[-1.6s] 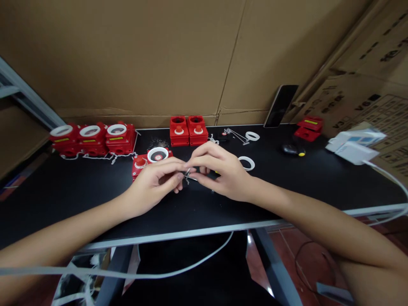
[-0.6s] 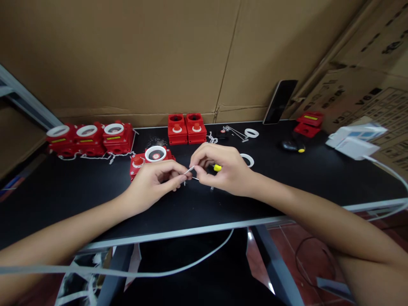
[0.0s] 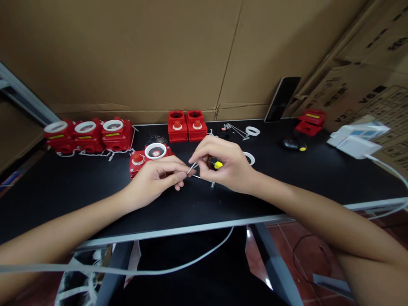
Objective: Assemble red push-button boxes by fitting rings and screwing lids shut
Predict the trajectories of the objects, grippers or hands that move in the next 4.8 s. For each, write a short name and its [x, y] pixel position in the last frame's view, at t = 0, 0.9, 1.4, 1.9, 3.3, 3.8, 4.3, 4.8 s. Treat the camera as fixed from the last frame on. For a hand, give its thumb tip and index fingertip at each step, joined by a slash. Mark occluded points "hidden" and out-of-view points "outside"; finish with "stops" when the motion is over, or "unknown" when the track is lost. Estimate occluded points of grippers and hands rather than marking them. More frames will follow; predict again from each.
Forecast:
white string: [192, 167] [191, 167] [186, 171] [189, 176] [189, 174] [186, 170] stops
left hand: [193, 175]/[192, 180] [188, 179]/[191, 180] [184, 168]/[186, 171] [189, 179]/[190, 185] [189, 180]/[187, 181] [191, 174]/[186, 178] stops
right hand: [198, 162]/[191, 166] [195, 158]/[193, 161] [193, 174]/[189, 180] [192, 176]/[190, 179] [189, 177]/[192, 176] [189, 176]/[185, 177] [190, 172]/[188, 177] [180, 174]/[189, 175]

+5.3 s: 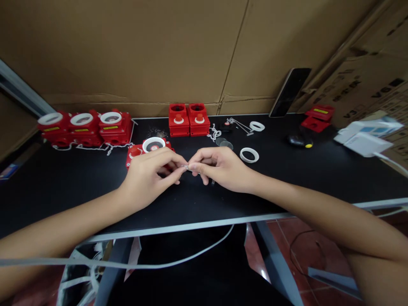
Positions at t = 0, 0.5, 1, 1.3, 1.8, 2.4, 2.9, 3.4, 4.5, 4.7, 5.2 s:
assembled red push-button box with white ring: [148, 150] [148, 150] [148, 150] [148, 150] [148, 150] [148, 150] [153, 156] [153, 156] [137, 136] [138, 137] [136, 131]
white string: [187, 167] [186, 166] [189, 169] [190, 169] [193, 163] [193, 167] [184, 170] [184, 173] [152, 145] [150, 146] [139, 145]
small metal hammer: hidden hidden hidden hidden [201, 175] [201, 175] [200, 174] [202, 176] [159, 132] stops
left hand: [187, 168]/[185, 171] [193, 168]/[184, 172] [190, 173]/[186, 173] [189, 174]/[185, 175] [188, 172]/[184, 177] [186, 171]/[185, 176] [164, 155]/[165, 150] [141, 159]/[162, 141] [133, 132]/[148, 126] [136, 142]/[144, 126] [132, 137]/[144, 120]
right hand: [182, 168]/[189, 172] [191, 168]/[188, 170] [194, 167]/[192, 172] [196, 166]/[194, 171] [202, 162]/[205, 166] [200, 164]/[205, 168] [198, 166]/[201, 166] [211, 177]/[214, 181] [159, 121]/[161, 125] [154, 121]/[157, 126] [186, 114]/[188, 116]

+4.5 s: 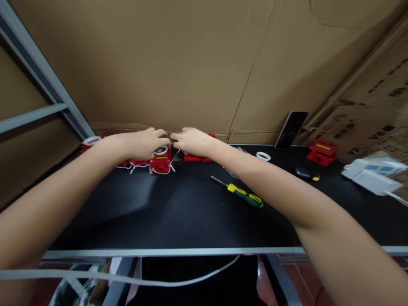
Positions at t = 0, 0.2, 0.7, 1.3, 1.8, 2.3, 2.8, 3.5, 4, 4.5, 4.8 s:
assembled red push-button box with white ring: [160, 158] [160, 159] [160, 154] [170, 153] stops
red box lid with button and round hole: [193, 142] [193, 142] [193, 142] [193, 142] [193, 142] [193, 142] [193, 142] [193, 142] [190, 142] [190, 147] [188, 159]
red box base with black switch: [192, 157] [192, 157] [192, 157] [192, 157] [192, 157] [192, 157] [192, 157] [192, 155] [190, 154] [189, 158] [185, 171]
left hand: [154, 153]/[167, 149] [155, 162]/[163, 148] [152, 157]/[164, 143] [179, 180]/[188, 181] [179, 180]/[188, 181] [179, 179]/[188, 181] [179, 180]/[188, 182] [187, 151]/[195, 130] [184, 151]/[194, 135] [183, 158]/[194, 139] [175, 167]/[192, 150]
right hand: [177, 145]/[178, 148] [172, 145]/[174, 149] [201, 142]/[203, 143] [260, 145]/[254, 148] [249, 156]/[246, 157] [254, 154]/[251, 156] [238, 162]/[242, 167] [249, 150]/[241, 152] [248, 150]/[241, 153] [247, 151]/[242, 155] [247, 152]/[242, 156]

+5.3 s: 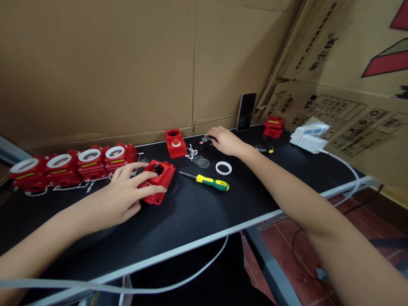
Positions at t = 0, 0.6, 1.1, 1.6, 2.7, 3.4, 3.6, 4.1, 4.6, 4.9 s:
red box lid with button and round hole: [155, 178] [146, 179] [137, 179] [173, 210] [171, 204] stops
red box base with black switch: [159, 187] [155, 183] [153, 181] [146, 178] stops
white plastic ring: [223, 168] [223, 168] [223, 168] [223, 154] [208, 122] [177, 196] stops
left hand: [138, 197]/[164, 192] [150, 193]/[159, 187] [150, 193]/[157, 172] [175, 226]/[182, 198] [174, 217]/[174, 192] [175, 218]/[170, 192] [176, 214]/[170, 189] [176, 211]/[170, 195] stops
right hand: [212, 140]/[203, 139] [210, 139]/[205, 140] [219, 147]/[220, 148] [224, 160]/[221, 153] [205, 132]/[204, 111] [182, 211]/[172, 194] stops

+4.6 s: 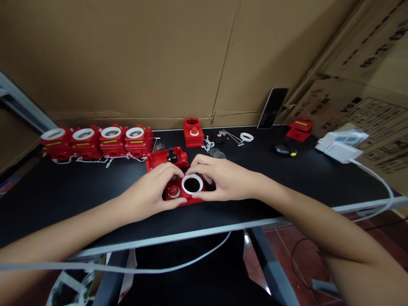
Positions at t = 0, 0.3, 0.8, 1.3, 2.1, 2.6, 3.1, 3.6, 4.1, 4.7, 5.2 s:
right hand: [192, 198]/[186, 182] [191, 198]/[186, 182] [191, 198]/[186, 182] [186, 199]/[190, 179] [192, 197]/[183, 178] [197, 179]/[184, 172] [198, 177]/[188, 173] [197, 190]/[190, 180] [198, 183]/[200, 182] [200, 183]/[189, 182] [203, 177]/[209, 183]

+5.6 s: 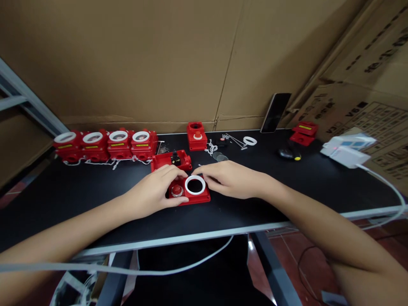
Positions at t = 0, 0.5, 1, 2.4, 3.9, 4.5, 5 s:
red box lid with button and round hole: [186, 191] [187, 191] [186, 191] [189, 196] stops
white plastic ring: [195, 185] [195, 185] [195, 185] [198, 191] [199, 192] stops
right hand: [202, 181]/[194, 184] [208, 179]/[208, 187] [202, 182]/[192, 182] [203, 197]/[197, 183] [199, 209]/[194, 190] [202, 207]/[191, 194] [206, 205]/[190, 197]

